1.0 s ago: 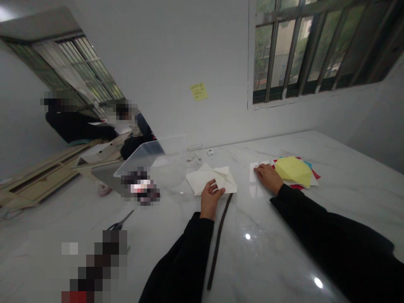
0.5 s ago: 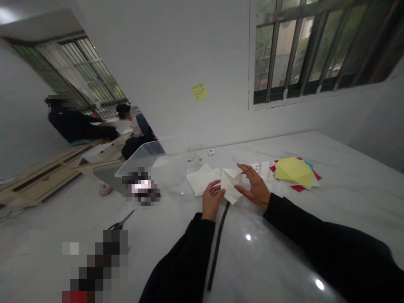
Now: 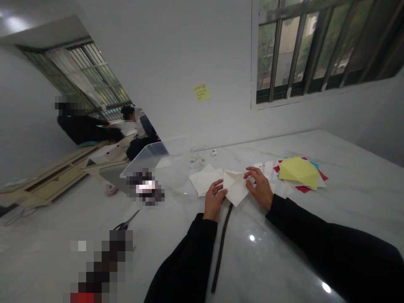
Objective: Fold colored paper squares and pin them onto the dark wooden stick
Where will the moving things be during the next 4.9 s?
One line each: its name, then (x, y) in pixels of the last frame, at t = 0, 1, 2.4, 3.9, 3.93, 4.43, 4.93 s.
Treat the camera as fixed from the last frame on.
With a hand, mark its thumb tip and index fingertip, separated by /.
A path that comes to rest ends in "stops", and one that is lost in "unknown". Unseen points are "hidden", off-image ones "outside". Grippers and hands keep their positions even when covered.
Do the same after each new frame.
white creased paper square: (235, 187) (233, 187) (238, 182) (292, 167) stops
left hand: (228, 190)/(223, 181) (221, 184)/(222, 184) (228, 190)/(225, 179) (171, 186)/(155, 178) (172, 185)/(157, 177) (180, 187)/(166, 182) (169, 189)/(151, 185)
right hand: (250, 182)/(244, 178) (244, 184)/(239, 175) (248, 180)/(244, 176) (284, 179)/(285, 169) stops

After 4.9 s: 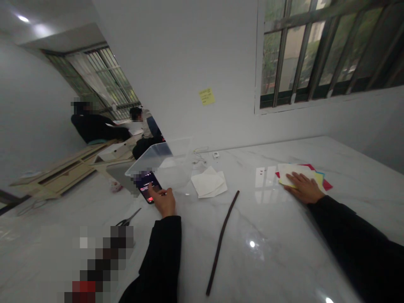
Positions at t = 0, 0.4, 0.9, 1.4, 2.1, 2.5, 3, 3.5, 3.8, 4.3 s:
white creased paper square: (208, 182) (208, 181) (210, 182) (208, 180) (266, 194) (251, 200) (253, 200) (251, 192) (247, 199) (246, 205)
left hand: (170, 189)/(153, 184) (203, 192)/(200, 182) (208, 196)/(207, 189) (201, 188)/(205, 187) (251, 222)/(259, 214) (222, 197)/(223, 184) (239, 199)/(238, 190) (231, 192)/(235, 189) (237, 197)/(237, 191) (236, 197)/(235, 191)
right hand: (286, 185)/(287, 176) (286, 186)/(287, 175) (286, 186)/(287, 176) (275, 183)/(272, 174) (279, 178)/(260, 184) (260, 196)/(259, 191) (260, 196)/(263, 193) (261, 196)/(265, 192) (258, 199)/(262, 199) (262, 193)/(259, 199)

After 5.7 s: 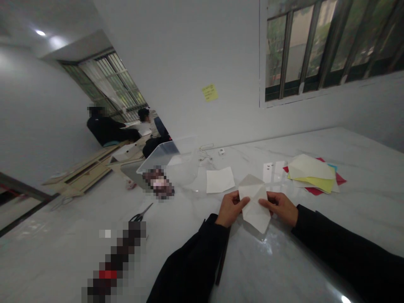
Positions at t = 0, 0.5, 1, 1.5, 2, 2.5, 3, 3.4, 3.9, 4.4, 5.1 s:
white creased paper square: (255, 205) (254, 206) (255, 206) (255, 206) (255, 210) (255, 212) (252, 208) (251, 202) (257, 208) (263, 198) (263, 197)
left hand: (251, 199)/(251, 195) (252, 200)/(252, 196) (253, 201)/(253, 197) (253, 203)/(254, 200) (254, 204)/(253, 204) (255, 207)/(255, 206) (251, 202)/(251, 201) (246, 194)/(245, 199) (251, 198)/(248, 204) (243, 195)/(245, 185) (254, 203)/(252, 203)
right hand: (259, 201)/(257, 204) (259, 202)/(255, 201) (259, 204)/(254, 202) (259, 204)/(254, 203) (258, 205)/(254, 205) (264, 196)/(259, 207) (260, 202)/(262, 214) (259, 200)/(259, 208) (258, 204)/(254, 205) (263, 193)/(260, 197) (260, 198)/(260, 202)

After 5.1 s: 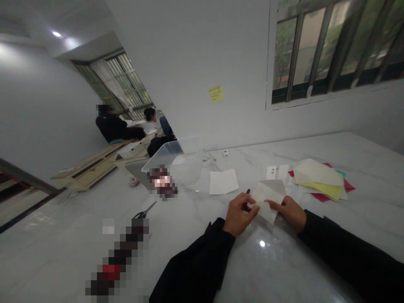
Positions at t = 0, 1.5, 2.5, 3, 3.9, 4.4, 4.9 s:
white creased paper square: (268, 200) (257, 194) (259, 193) (263, 189) (257, 191) (257, 193) (256, 201)
left hand: (259, 206)/(256, 206) (253, 199)/(245, 186) (251, 196)/(249, 195) (245, 192)/(244, 198) (253, 198)/(252, 198) (252, 198)/(252, 195) (255, 203)/(254, 199)
right hand: (265, 201)/(264, 205) (260, 212)/(267, 222) (263, 207)/(269, 216) (262, 207)/(270, 216) (265, 198)/(270, 207) (263, 203)/(268, 211) (268, 198)/(265, 204)

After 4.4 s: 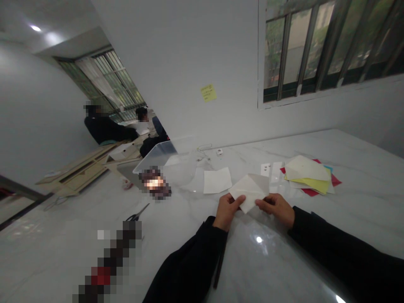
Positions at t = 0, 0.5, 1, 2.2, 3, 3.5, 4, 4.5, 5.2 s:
white creased paper square: (249, 191) (249, 199) (252, 204) (252, 204) (253, 205) (254, 205) (253, 206) (256, 210) (247, 201)
left hand: (245, 196)/(245, 193) (248, 201)/(247, 197) (251, 206)/(252, 201) (253, 207)/(253, 201) (254, 209)/(253, 203) (256, 210)/(253, 201) (254, 206)/(254, 202) (254, 210)/(255, 207) (248, 200)/(248, 198)
right hand: (256, 201)/(260, 209) (260, 196)/(258, 201) (257, 204)/(253, 205) (256, 202)/(252, 203) (255, 204)/(252, 205) (255, 205)/(253, 206) (255, 205)/(251, 205) (261, 194)/(254, 202) (256, 204)/(261, 219)

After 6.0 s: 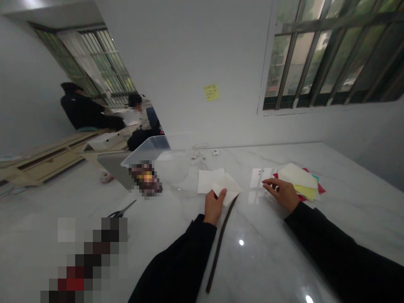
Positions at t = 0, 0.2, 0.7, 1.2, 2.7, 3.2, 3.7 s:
white creased paper square: (227, 189) (227, 188) (228, 189) (230, 193) (239, 198) (242, 201) (242, 200)
left hand: (226, 188)/(225, 187) (227, 189)/(226, 189) (228, 190)/(228, 189) (230, 193)/(229, 191) (241, 197)/(240, 194) (245, 201)/(245, 196) (245, 200)/(244, 195)
right hand: (265, 185)/(263, 183) (265, 175)/(265, 175) (258, 173)/(258, 174) (258, 187)/(259, 189) (248, 203)/(247, 204) stops

